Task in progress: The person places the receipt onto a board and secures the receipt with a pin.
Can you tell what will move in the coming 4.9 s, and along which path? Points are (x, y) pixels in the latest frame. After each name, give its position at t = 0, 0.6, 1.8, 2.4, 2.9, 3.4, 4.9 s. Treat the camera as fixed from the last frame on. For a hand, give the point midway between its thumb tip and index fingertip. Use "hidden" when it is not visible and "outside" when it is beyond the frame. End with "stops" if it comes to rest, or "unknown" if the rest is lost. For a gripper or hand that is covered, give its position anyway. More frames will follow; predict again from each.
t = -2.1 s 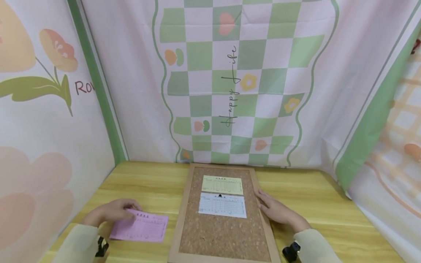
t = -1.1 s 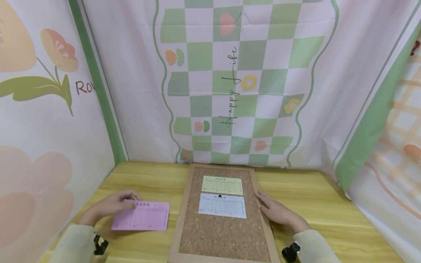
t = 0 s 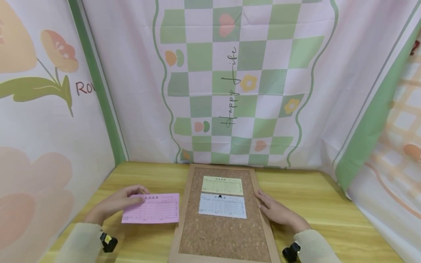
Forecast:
pink paper receipt: (151, 208) (165, 209) (181, 214) (192, 216) (202, 217) (208, 215) (218, 222)
left hand: (155, 197) (169, 197) (186, 202) (195, 203) (204, 204) (211, 202) (209, 207)
right hand: (265, 198) (265, 198) (263, 202) (254, 204) (241, 209) (237, 211) (251, 220)

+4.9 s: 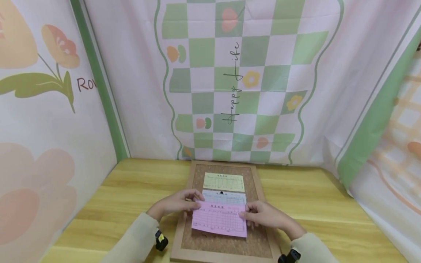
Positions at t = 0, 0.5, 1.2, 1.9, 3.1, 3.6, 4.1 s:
pink paper receipt: (220, 219) (221, 223) (221, 229) stops
left hand: (210, 204) (211, 207) (212, 214) (213, 215) (207, 220) (207, 224) (207, 224)
right hand: (252, 217) (253, 221) (255, 227) stops

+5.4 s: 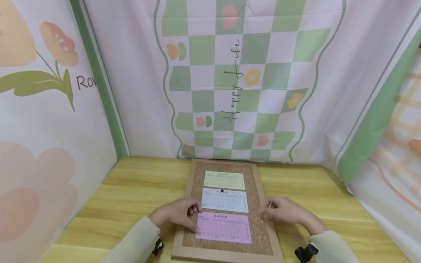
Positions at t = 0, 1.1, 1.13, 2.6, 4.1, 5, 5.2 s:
small white push pin: hidden (297, 238) (297, 238) hidden (257, 215) (233, 213) (231, 213)
right hand: (271, 211) (298, 229) (298, 230) (305, 237) (267, 216) (244, 212) (240, 212)

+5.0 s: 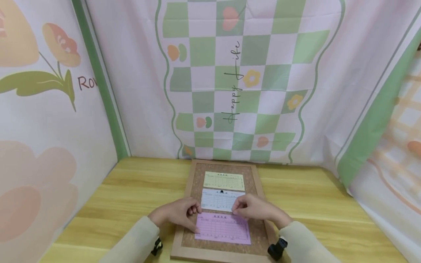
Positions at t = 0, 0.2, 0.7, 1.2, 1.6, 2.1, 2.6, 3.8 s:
small white push pin: (232, 213) (230, 213) (223, 214) (220, 213) stops
right hand: (243, 213) (240, 212) (232, 212) (229, 212) stops

